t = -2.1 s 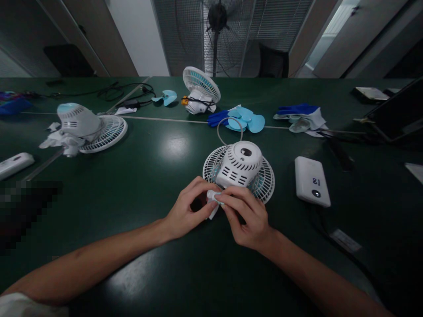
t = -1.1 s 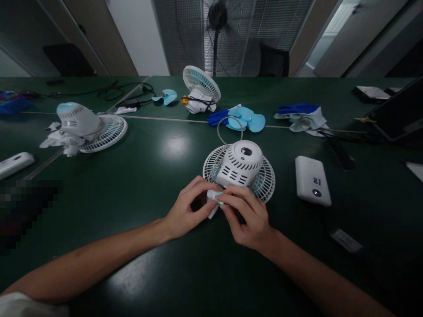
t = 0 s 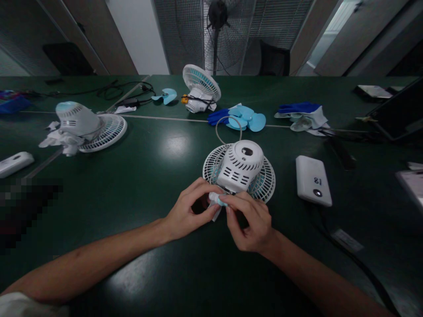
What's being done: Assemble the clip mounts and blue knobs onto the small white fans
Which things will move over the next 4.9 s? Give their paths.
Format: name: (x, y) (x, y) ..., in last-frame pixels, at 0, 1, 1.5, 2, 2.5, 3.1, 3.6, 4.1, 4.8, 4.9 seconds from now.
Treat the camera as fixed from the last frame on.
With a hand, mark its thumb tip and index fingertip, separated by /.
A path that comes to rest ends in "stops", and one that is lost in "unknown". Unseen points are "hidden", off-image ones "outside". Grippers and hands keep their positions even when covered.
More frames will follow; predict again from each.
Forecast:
right hand: (231, 209)/(221, 199) (229, 209)/(219, 197) (228, 204)/(221, 198) (228, 204)/(221, 197) (231, 208)/(218, 199) (226, 202)/(222, 196) (232, 208)/(219, 199) (228, 206)/(221, 193) (229, 208)/(223, 193) (232, 210)/(221, 198)

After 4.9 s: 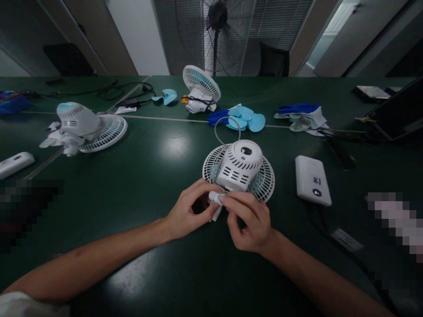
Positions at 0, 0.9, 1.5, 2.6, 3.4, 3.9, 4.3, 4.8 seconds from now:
right hand: (232, 209)/(221, 197) (226, 201)/(220, 192) stops

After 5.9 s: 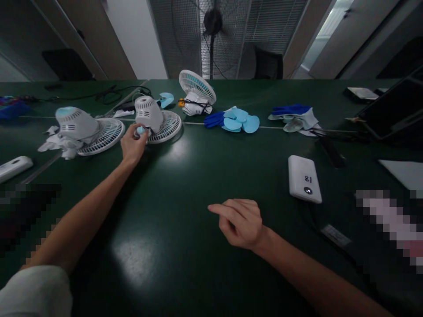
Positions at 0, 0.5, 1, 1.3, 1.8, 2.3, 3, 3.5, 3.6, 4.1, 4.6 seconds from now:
small white fan with dark opening in motor housing: (178, 136) (149, 117) stops
small blue knob: (163, 151) (137, 127) stops
small white fan with blue motor cap: (85, 131) (85, 131) (85, 129) (86, 130) (86, 132) (111, 161) (225, 159) stops
white forked clip mount: hidden hidden hidden hidden hidden (127, 198) (196, 206) stops
white-headed bolt: hidden hidden hidden hidden (100, 155) (155, 162) (176, 147) (181, 146) (180, 153) (196, 196) (201, 202)
right hand: (223, 214)/(210, 209) (222, 211)/(210, 210) (221, 211)/(210, 210) (221, 210)/(210, 210) (220, 209)/(210, 209) (219, 208)/(208, 208) (228, 193)/(225, 173) (226, 192)/(223, 174) (224, 195)/(221, 178) (214, 213)/(208, 205) (215, 209)/(209, 204)

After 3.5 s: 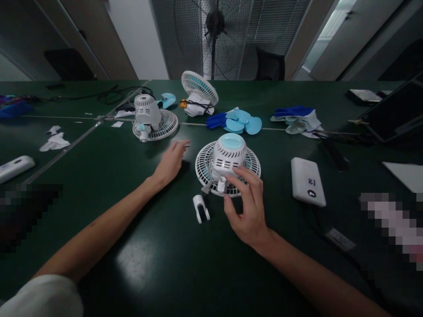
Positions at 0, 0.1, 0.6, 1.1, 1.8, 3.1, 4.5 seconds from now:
white forked clip mount: (201, 208) (201, 208) (201, 208) (200, 211) (199, 214) (204, 199) (212, 195)
white-headed bolt: (183, 147) (183, 155) (200, 200) (206, 206) (222, 197) (222, 191) (240, 200)
left hand: (183, 152)/(189, 144) (188, 164)/(188, 151) (199, 207)/(201, 195) (206, 217)/(208, 201) (202, 223)/(209, 210) (201, 205)/(209, 185) (215, 213)/(213, 182)
right hand: (229, 195)/(227, 177) (228, 198)/(225, 181) (218, 216)/(212, 208) (219, 212)/(213, 207) (230, 199)/(230, 201) (229, 192)/(227, 193) (228, 193)/(230, 198)

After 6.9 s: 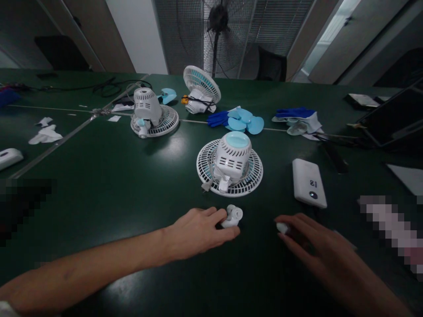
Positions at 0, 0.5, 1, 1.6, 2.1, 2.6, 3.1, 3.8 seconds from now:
white forked clip mount: (232, 217) (218, 210) (221, 205) (218, 192) (219, 191) (215, 190) (214, 188) (214, 193)
white-headed bolt: (283, 228) (259, 178) (249, 186) (243, 189) (238, 188) (237, 186) (229, 193) (226, 189)
left hand: (226, 241)/(236, 230) (216, 225)/(226, 214) (220, 222)/(230, 207) (214, 210)/(224, 196) (215, 208)/(226, 195) (212, 208)/(216, 187) (209, 188)/(215, 177) (211, 192)/(217, 181)
right hand: (283, 238)/(276, 224) (253, 187)/(260, 175) (252, 193)/(250, 185) (246, 195)/(245, 188) (239, 194)/(242, 190) (238, 192)/(241, 194) (231, 200)/(231, 200) (232, 197)/(228, 193)

